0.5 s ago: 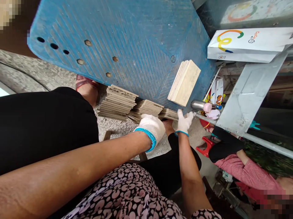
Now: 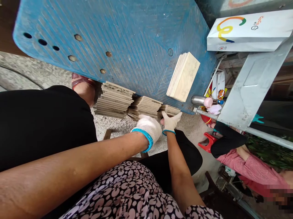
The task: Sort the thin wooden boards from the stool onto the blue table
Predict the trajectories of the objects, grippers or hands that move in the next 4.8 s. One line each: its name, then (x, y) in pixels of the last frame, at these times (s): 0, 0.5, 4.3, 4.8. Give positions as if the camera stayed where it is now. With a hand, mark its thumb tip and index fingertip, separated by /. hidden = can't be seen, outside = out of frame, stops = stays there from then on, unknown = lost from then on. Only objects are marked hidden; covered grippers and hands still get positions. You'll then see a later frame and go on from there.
thin wooden board: (170, 113) (171, 117) (188, 77) (188, 77)
right hand: (163, 112)/(182, 113) (169, 115)/(186, 117) (166, 113)/(182, 115) (164, 111)/(181, 112)

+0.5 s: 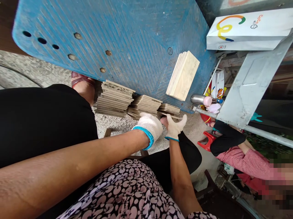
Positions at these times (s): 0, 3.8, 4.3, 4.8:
thin wooden board: (171, 116) (188, 76) stops
thin wooden board: hidden (170, 112) (170, 111) (176, 119)
right hand: (169, 114)/(185, 115) (166, 112)/(182, 114) (164, 110)/(181, 111) (174, 122)/(194, 123)

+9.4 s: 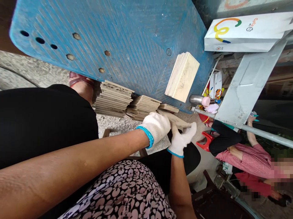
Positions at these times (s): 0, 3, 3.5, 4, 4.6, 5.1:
thin wooden board: (175, 119) (186, 78) stops
thin wooden board: hidden (169, 108) (171, 108) (171, 109) (187, 117) (281, 142)
right hand: (175, 123)/(194, 123) (186, 92)/(195, 93) (163, 108)/(181, 109) (164, 108)/(180, 108) (182, 121)/(202, 119) (199, 125)/(229, 113)

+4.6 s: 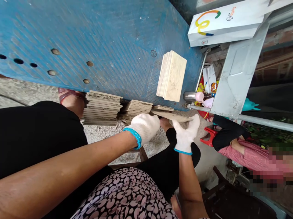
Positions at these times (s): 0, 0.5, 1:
thin wooden board: (171, 116) (259, 130) (175, 100)
right hand: (174, 120)/(196, 115) (188, 122)/(218, 106) (192, 84)/(182, 90)

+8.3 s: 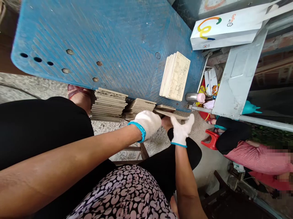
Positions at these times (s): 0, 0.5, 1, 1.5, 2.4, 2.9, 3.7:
thin wooden board: (172, 114) (188, 122) (168, 97) (169, 93) (189, 79) (180, 79) (179, 80)
left hand: (153, 124)/(154, 124) (166, 121)/(169, 118) (164, 107)/(166, 108) (169, 98)/(166, 95) (178, 78)/(179, 76) (177, 79)/(178, 77) (172, 80)/(170, 82)
right hand: (172, 117)/(192, 115) (191, 130)/(221, 122) (181, 93)/(175, 96) (182, 92)/(176, 100) (186, 94)/(181, 95) (178, 95)/(177, 95) (171, 96)/(169, 95)

